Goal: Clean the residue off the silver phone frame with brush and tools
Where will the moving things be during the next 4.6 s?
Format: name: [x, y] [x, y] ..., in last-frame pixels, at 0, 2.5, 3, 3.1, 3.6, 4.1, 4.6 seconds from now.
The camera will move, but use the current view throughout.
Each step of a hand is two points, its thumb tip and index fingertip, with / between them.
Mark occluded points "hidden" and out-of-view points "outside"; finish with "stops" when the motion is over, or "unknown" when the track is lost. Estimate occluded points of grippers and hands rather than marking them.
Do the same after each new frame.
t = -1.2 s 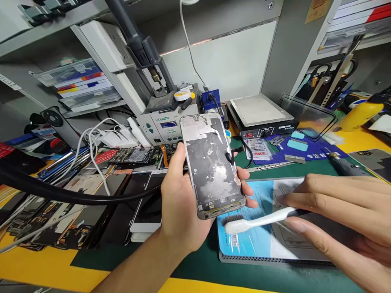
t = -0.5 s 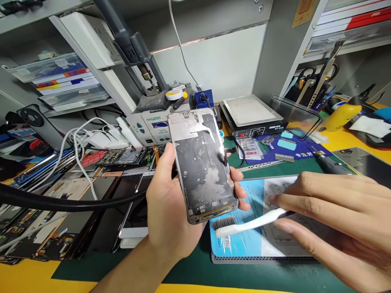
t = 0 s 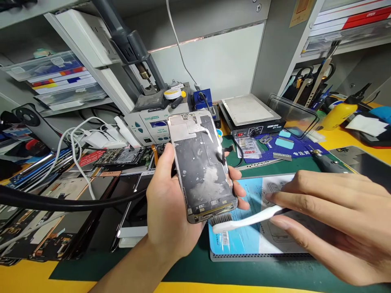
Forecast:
silver phone frame: [202, 166] [197, 165] [198, 165] [198, 165] [197, 166] [194, 166] [194, 165]
left hand: [175, 144]/[230, 153] [177, 149]/[222, 150] [173, 146]/[222, 152] [173, 148]/[222, 151] [171, 147]/[222, 152] [167, 146]/[218, 151] [167, 147]/[217, 151]
right hand: [286, 215]/[277, 213] [279, 215]/[269, 209] [279, 217]/[269, 212] [280, 220]/[271, 214] [280, 218]/[271, 212] [278, 216]/[267, 206] [279, 217]/[267, 212]

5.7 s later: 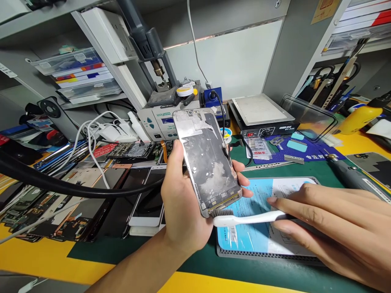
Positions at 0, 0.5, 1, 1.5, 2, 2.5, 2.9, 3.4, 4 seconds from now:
white toothbrush: [266, 217] [272, 232] [271, 232] [270, 225] [268, 220] stops
right hand: [286, 218]/[274, 212] [296, 225]/[279, 218] [301, 234]/[283, 220] [304, 230]/[283, 214] [301, 225]/[279, 211] [300, 225]/[278, 211] [301, 225]/[279, 210] [303, 224]/[280, 209] [300, 224]/[277, 210]

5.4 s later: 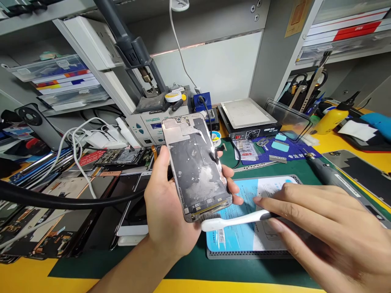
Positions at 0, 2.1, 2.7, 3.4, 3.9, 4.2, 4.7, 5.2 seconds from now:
silver phone frame: [197, 167] [192, 166] [186, 165] stops
left hand: [169, 149]/[221, 155] [166, 149]/[219, 153] [159, 148]/[212, 150] [156, 147]/[207, 148] stops

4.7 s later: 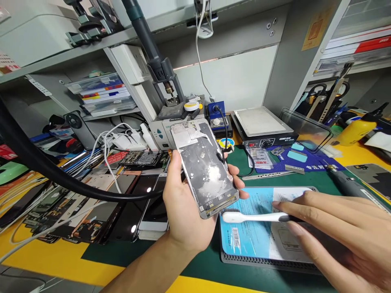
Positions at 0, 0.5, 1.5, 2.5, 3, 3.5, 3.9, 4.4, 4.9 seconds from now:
silver phone frame: [204, 168] [205, 168] [205, 167] [201, 165] [188, 164] [187, 164] [189, 164] [191, 166] [206, 166]
white toothbrush: [270, 217] [270, 217] [270, 217] [276, 205] [269, 191] [252, 220] [252, 217] [262, 199] [284, 178]
left hand: [179, 151]/[228, 155] [181, 151]/[227, 155] [187, 151]/[228, 155] [178, 151]/[222, 151] [160, 154]/[206, 147] [156, 160]/[215, 154] [159, 160]/[214, 154] [165, 157]/[214, 153] [182, 150]/[220, 148]
right hand: [303, 230]/[283, 210] [303, 226]/[284, 211] [300, 225]/[280, 213] [306, 215]/[291, 204] [284, 209]/[270, 190] [279, 245]/[262, 220] [281, 242]/[262, 213] [286, 216]/[264, 203] [283, 197]/[270, 188]

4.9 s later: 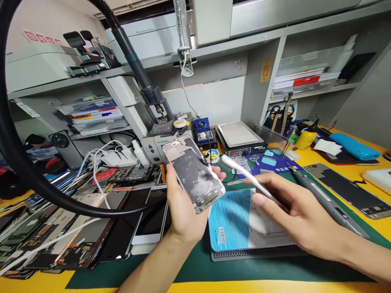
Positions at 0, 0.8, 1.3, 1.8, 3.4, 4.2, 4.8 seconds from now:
silver phone frame: [193, 174] [210, 181] [212, 184] [211, 184] [214, 188] [215, 187] [216, 185]
white toothbrush: [252, 179] [233, 183] [232, 186] [230, 189] [245, 179] stops
left hand: [173, 162]/[203, 159] [191, 169]/[221, 163] [192, 168]/[221, 163] [193, 169]/[221, 164] [195, 169]/[224, 172] unknown
right hand: [251, 193]/[244, 188] [226, 214]/[232, 212] [231, 217]/[233, 216] [231, 216]/[239, 220] [242, 208]/[253, 214] [240, 200]/[257, 212] [243, 201]/[255, 213]

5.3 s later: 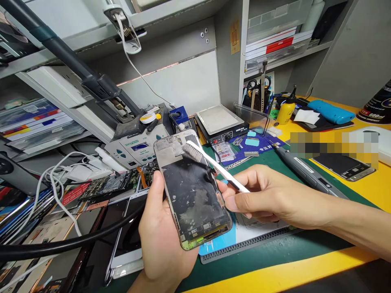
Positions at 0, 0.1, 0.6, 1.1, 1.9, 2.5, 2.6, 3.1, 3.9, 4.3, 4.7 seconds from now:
left hand: [166, 171]/[201, 171] [164, 171]/[200, 170] [167, 172]/[202, 171] [175, 170]/[208, 175] [164, 171]/[204, 171] [169, 171]/[203, 173] [169, 170]/[203, 172] [169, 171]/[206, 174] [172, 171]/[205, 173] [169, 171]/[201, 170] [168, 171]/[201, 171]
right hand: [216, 203]/[237, 211] [218, 201]/[237, 210] [218, 201]/[236, 209] [218, 198]/[248, 211] [218, 206]/[238, 210] [218, 206]/[238, 210] [217, 205]/[236, 210] [218, 207]/[241, 211] [218, 206]/[241, 210] [220, 207]/[239, 207] [221, 203]/[244, 209]

